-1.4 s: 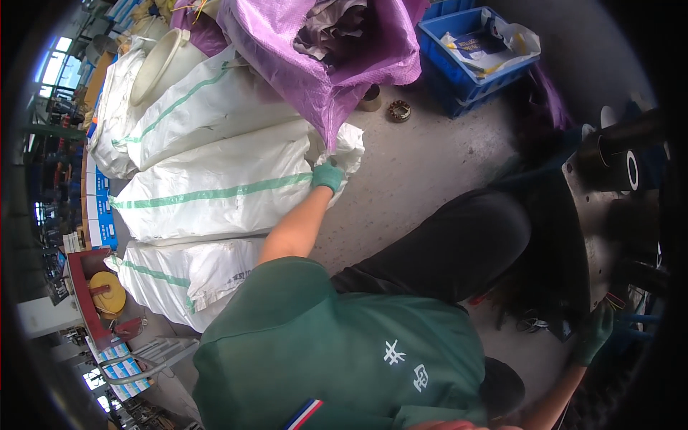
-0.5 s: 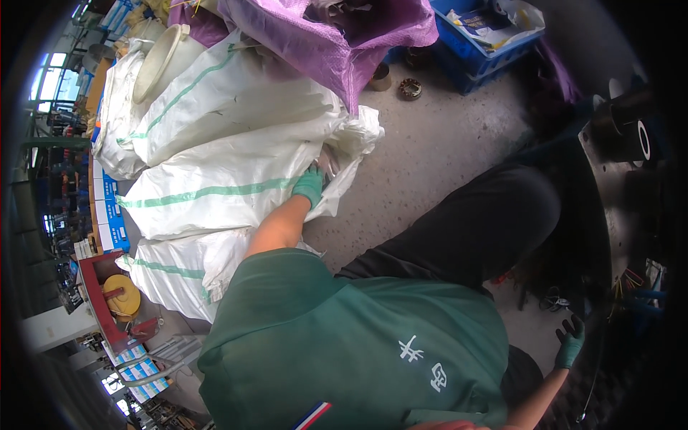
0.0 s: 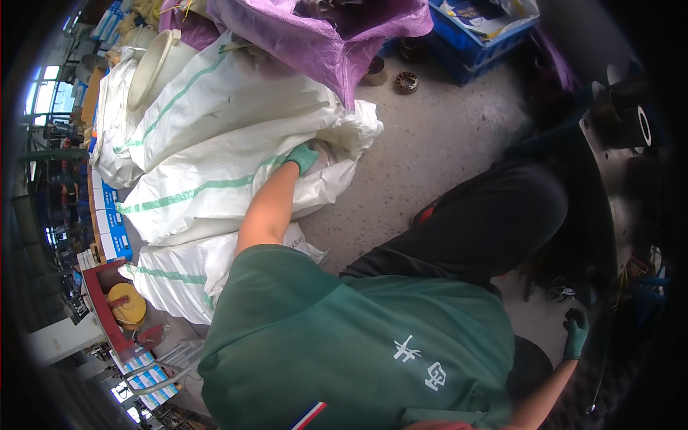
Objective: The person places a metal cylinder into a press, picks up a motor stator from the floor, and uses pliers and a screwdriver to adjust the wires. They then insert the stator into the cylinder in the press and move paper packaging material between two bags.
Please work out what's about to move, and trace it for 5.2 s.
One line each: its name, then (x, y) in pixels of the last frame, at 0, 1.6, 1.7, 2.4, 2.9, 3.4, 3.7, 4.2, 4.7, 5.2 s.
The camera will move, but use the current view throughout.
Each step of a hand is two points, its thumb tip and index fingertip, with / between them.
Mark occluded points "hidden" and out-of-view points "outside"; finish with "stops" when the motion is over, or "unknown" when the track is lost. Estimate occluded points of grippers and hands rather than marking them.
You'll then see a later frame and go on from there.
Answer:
white woven sack with green stripe: (242, 183) (267, 183) (267, 183) (267, 183) (267, 183) (267, 183) (267, 183) (267, 183) (267, 183) (214, 185)
crumpled wrapping paper bundle: hidden hidden hidden (420, 173) (416, 139) (405, 157) (414, 152) (404, 147) (444, 138) (465, 98)
steel cylinder sleeve: hidden (418, 169) (420, 173) (406, 192) (417, 138) (410, 122) (415, 123) (405, 120) (414, 123) (425, 126)
left hand: (318, 153)/(313, 149) (431, 148)/(434, 146) (434, 149)/(437, 146) (414, 188)/(417, 170) (410, 125)/(410, 122) (413, 139)/(415, 125) (420, 127)/(421, 120) (421, 134)/(421, 131) (448, 77)/(456, 76) (286, 166)/(281, 166)
right hand: (572, 317)/(575, 305) (559, 312)/(560, 302) (559, 312)/(561, 302) (571, 303)/(574, 307) (573, 301)/(577, 293) (571, 200)/(571, 168) (474, 113)/(476, 95) (478, 109)/(478, 87) (445, 128)/(463, 68) (473, 85)/(472, 74)

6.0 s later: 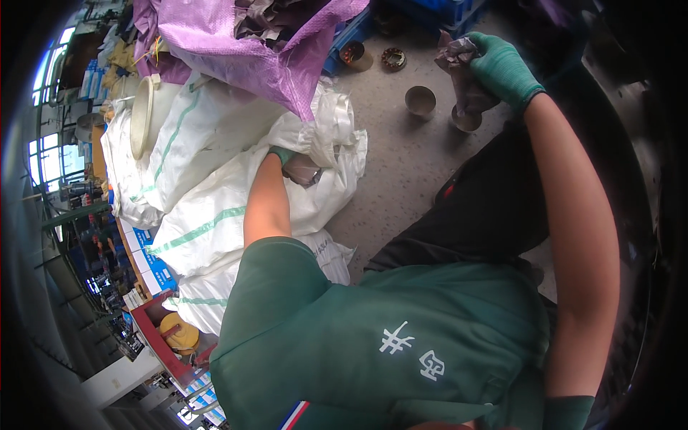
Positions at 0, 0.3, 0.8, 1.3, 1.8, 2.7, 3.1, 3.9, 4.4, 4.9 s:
white woven sack with green stripe: (231, 210) (229, 211) (220, 208) (261, 226) (261, 226) (261, 226) (261, 226) (247, 204) (252, 195) (251, 201)
crumpled wrapping paper bundle: (462, 73) (459, 79) (456, 71) (458, 64) (454, 99) (449, 71) (446, 82) (446, 86) (444, 84) (435, 80)
steel cylinder sleeve: hidden hidden hidden (430, 149) (448, 158) stops
left hand: (285, 143)/(282, 141) (281, 126)/(279, 123) (303, 148)/(308, 142) (409, 152)/(415, 150) (446, 87)/(449, 72) (411, 117)/(413, 107) (368, 127)/(379, 120) (338, 200)/(341, 187) (335, 209)/(338, 198) (338, 215)/(340, 203)
right hand: (465, 54)/(458, 43) (463, 64)/(451, 46) (461, 55)/(453, 38) (471, 54)/(462, 35) (477, 89)/(455, 66) (476, 63)/(467, 53) (463, 80)/(457, 63) (466, 74)/(453, 35) (463, 74)/(453, 32) (457, 71)/(450, 30)

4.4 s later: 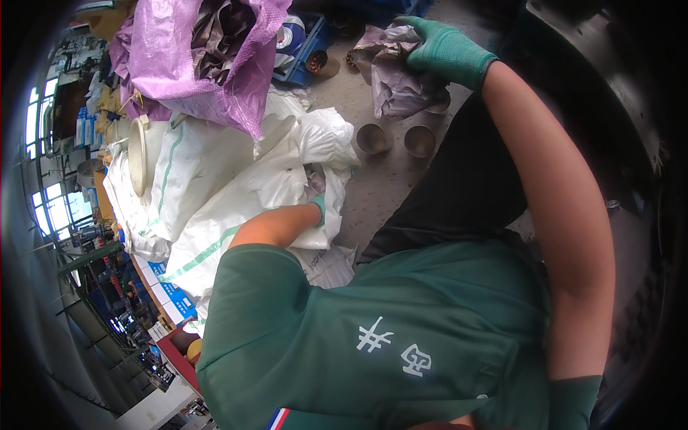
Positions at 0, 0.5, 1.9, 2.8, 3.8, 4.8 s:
white woven sack with green stripe: (247, 210) (246, 215) (246, 219) (223, 233) (234, 230) (253, 224)
crumpled wrapping paper bundle: (396, 70) (388, 68) (406, 35) (375, 47) (378, 50) (380, 49)
left hand: (332, 212)/(334, 201) (334, 217)/(336, 205) (368, 110)/(364, 106) (271, 182)/(269, 181) (306, 184)/(307, 179) (265, 170)/(263, 159)
right hand: (410, 55)/(394, 17) (404, 54)/(392, 16) (429, 31)/(421, 10) (388, 37)/(382, 24) (394, 43)/(381, 29) (391, 36)/(382, 21)

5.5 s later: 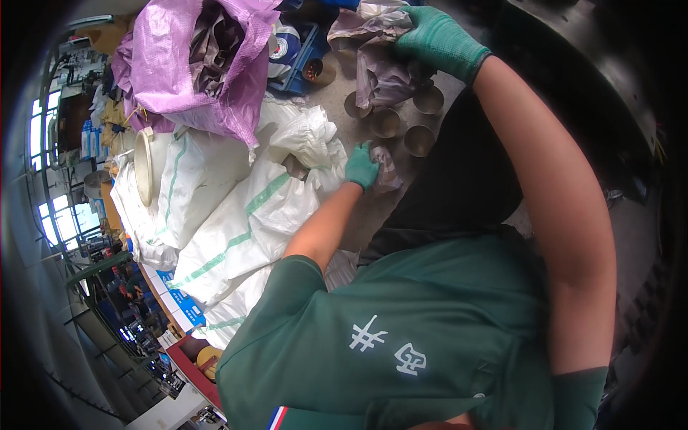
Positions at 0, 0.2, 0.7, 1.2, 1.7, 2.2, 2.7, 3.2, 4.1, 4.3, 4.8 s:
white woven sack with green stripe: (247, 226) (247, 226) (247, 226) (247, 226) (229, 230) (250, 227) (240, 230) (244, 226) (241, 230) (235, 228) (244, 223)
crumpled wrapping paper bundle: (376, 54) (382, 53) (374, 47) (364, 82) (362, 50) (371, 42) (369, 42) (373, 32) (356, 46) (368, 42) (374, 40)
steel cylinder sleeve: (384, 170) (386, 165) (362, 134) (359, 134) stops
left hand: (385, 161)/(376, 149) (388, 182)/(391, 155) (331, 131)/(332, 125) (334, 76)/(338, 58) (306, 164)/(307, 160) (324, 216)/(318, 198) (319, 200)/(306, 176) (376, 189)/(374, 173) (291, 168)/(288, 165) (287, 160)/(281, 158) (295, 164)/(285, 161)
right hand: (400, 39)/(398, 24) (403, 40)/(400, 25) (389, 43)/(383, 29) (386, 82)/(372, 72) (373, 56)/(357, 39) (380, 50)/(363, 32) (379, 47)/(362, 28) (389, 36)/(374, 17) (374, 38)/(359, 19) (385, 35)/(370, 17) (385, 35)/(370, 17)

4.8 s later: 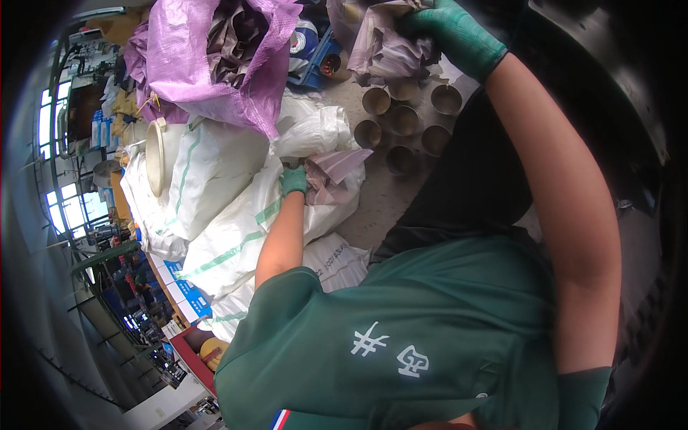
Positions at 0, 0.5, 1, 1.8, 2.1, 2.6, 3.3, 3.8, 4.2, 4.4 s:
white woven sack with green stripe: (249, 228) (237, 239) stops
purple woven sack: (222, 59) (222, 59) (222, 59) (222, 59) (222, 59) (222, 59) (222, 59) (222, 59) (206, 51) (212, 44)
crumpled wrapping paper bundle: (382, 41) (379, 28) outside (401, 28) outside outside (372, 6) (154, 34) (251, 13) (266, 19)
left hand: (300, 167)/(290, 164) (321, 185)/(321, 180) (367, 90)/(366, 80) (345, 0)/outside (379, 56)/(386, 53) (434, 110)/(438, 85) (397, 36)/(389, 7) (153, 47)/(158, 36) (263, 80)/(264, 50) (265, 81)/(270, 59)
right hand: (393, 36)/(377, 17) (394, 27)/(376, 9) outside (420, 22)/(400, 14) outside outside (409, 19)/outside (305, 8)/(324, 6) (281, 30)/(284, 50) (274, 45)/(287, 51)

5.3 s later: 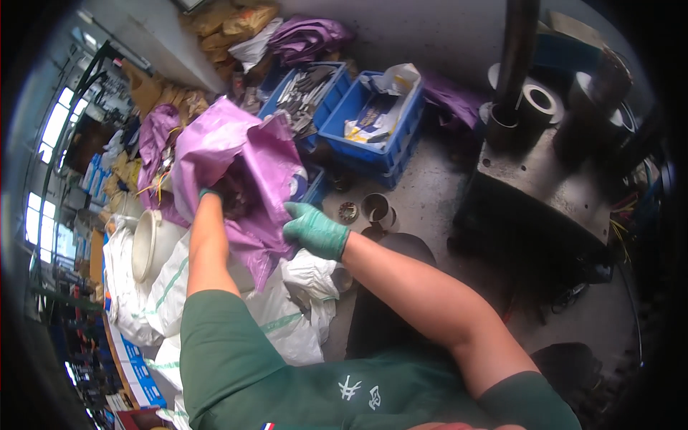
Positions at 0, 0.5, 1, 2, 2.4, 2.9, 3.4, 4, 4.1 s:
purple woven sack: (242, 183) (238, 188) (227, 195) stops
steel cylinder sleeve: (374, 207) (374, 207) (374, 207) (370, 204) (432, 125) (533, 5) (563, 13) (583, 17) (582, 19)
left hand: (230, 188)/(225, 182) (282, 103)/(279, 103) (227, 208)/(225, 196) (363, 199)/(363, 199) (428, 125)/(445, 108) outside (587, 12)/outside unknown
right hand: (285, 234)/(273, 222) (300, 223)/(301, 215) (517, 255)/(504, 232) unknown

